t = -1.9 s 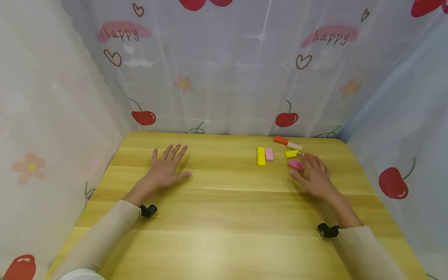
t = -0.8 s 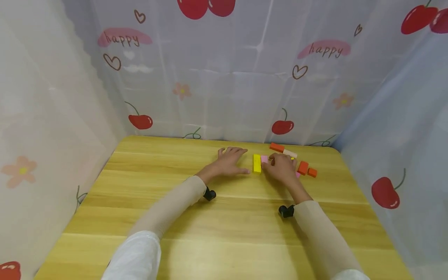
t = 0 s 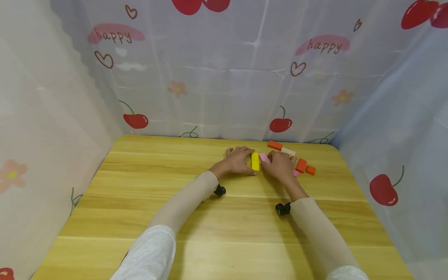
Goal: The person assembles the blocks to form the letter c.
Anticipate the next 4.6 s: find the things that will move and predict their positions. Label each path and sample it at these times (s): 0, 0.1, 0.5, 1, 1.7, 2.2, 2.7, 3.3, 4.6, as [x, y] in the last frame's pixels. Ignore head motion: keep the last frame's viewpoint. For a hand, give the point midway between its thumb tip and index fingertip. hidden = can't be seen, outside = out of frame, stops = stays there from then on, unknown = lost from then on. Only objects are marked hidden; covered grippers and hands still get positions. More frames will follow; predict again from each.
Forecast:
long yellow block: [255, 161] [255, 161] [253, 161] [245, 164] [228, 169] [217, 176] [206, 178] [202, 180] [202, 181]
light pink block: [265, 158] [264, 158] [264, 158] [265, 158] [259, 158] [250, 162] [242, 163] [233, 165] [218, 163]
left hand: [258, 161] [258, 161] [256, 162] [249, 164] [232, 171] [220, 176] [210, 179] [205, 181] [204, 180]
right hand: [266, 159] [267, 160] [269, 161] [271, 159] [265, 159] [255, 162] [246, 163] [237, 164] [222, 161]

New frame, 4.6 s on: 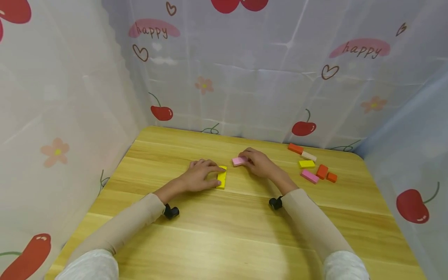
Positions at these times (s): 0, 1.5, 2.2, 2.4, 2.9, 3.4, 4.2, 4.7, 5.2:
light pink block: [239, 161] [228, 162] stops
dark pink block: [310, 177] [310, 177] [310, 177] [310, 177] [310, 177] [310, 177] [309, 175] [302, 173] [292, 168]
right hand: [243, 159] [232, 161] [251, 159] [264, 159] [294, 166] [308, 174] [308, 175] [302, 172] [291, 168]

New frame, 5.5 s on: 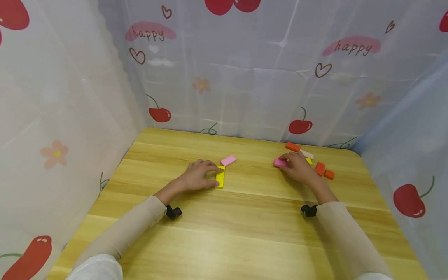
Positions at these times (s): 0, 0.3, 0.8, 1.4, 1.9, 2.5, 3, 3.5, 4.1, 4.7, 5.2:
dark pink block: [280, 163] [273, 161] [262, 160] [251, 158] [247, 158] stops
right hand: [281, 163] [274, 161] [262, 160] [252, 158] [247, 158] [243, 158] [243, 157] [250, 157] [280, 160] [308, 162] [307, 162]

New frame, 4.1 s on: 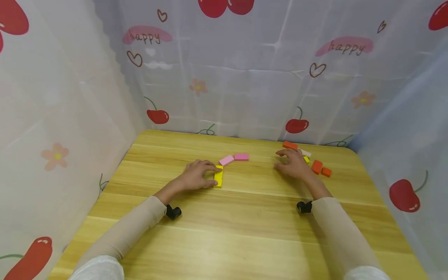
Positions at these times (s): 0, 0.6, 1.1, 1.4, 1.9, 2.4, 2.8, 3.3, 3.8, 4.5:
short yellow block: [307, 159] [307, 159] [301, 161] [300, 162] [300, 162] [294, 161] [290, 160] [283, 160] [272, 160] [262, 160]
right hand: [277, 159] [305, 161] [304, 161] [303, 161] [303, 161] [297, 161] [293, 161] [286, 161] [275, 161] [265, 161]

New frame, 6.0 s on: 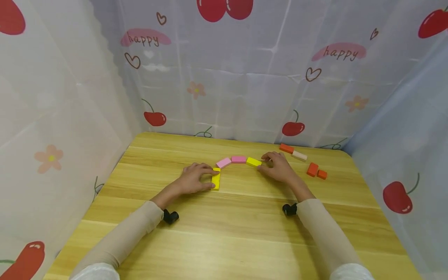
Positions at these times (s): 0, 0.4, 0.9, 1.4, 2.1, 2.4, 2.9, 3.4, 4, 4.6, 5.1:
plain wooden block: [300, 155] [300, 155] [300, 155] [300, 155] [300, 155] [301, 156] [298, 161] [295, 168] [284, 175] [272, 178] [259, 181]
right hand: [262, 163] [284, 165] [305, 161] [304, 156] [303, 157] [304, 158] [301, 163] [297, 170] [287, 176] [275, 180] [262, 184]

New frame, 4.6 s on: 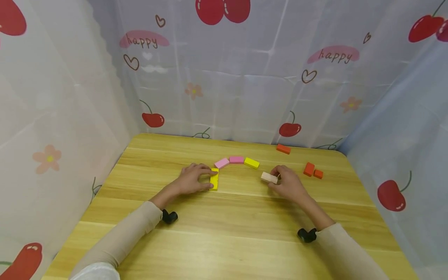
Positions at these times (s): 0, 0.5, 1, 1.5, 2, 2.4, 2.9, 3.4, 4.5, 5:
plain wooden block: [270, 178] [256, 181] [243, 188] [230, 195] [221, 197] stops
right hand: [272, 180] [260, 184] [246, 190] [234, 198] [224, 199] [222, 198] [222, 197] [242, 186] [284, 159] [287, 153]

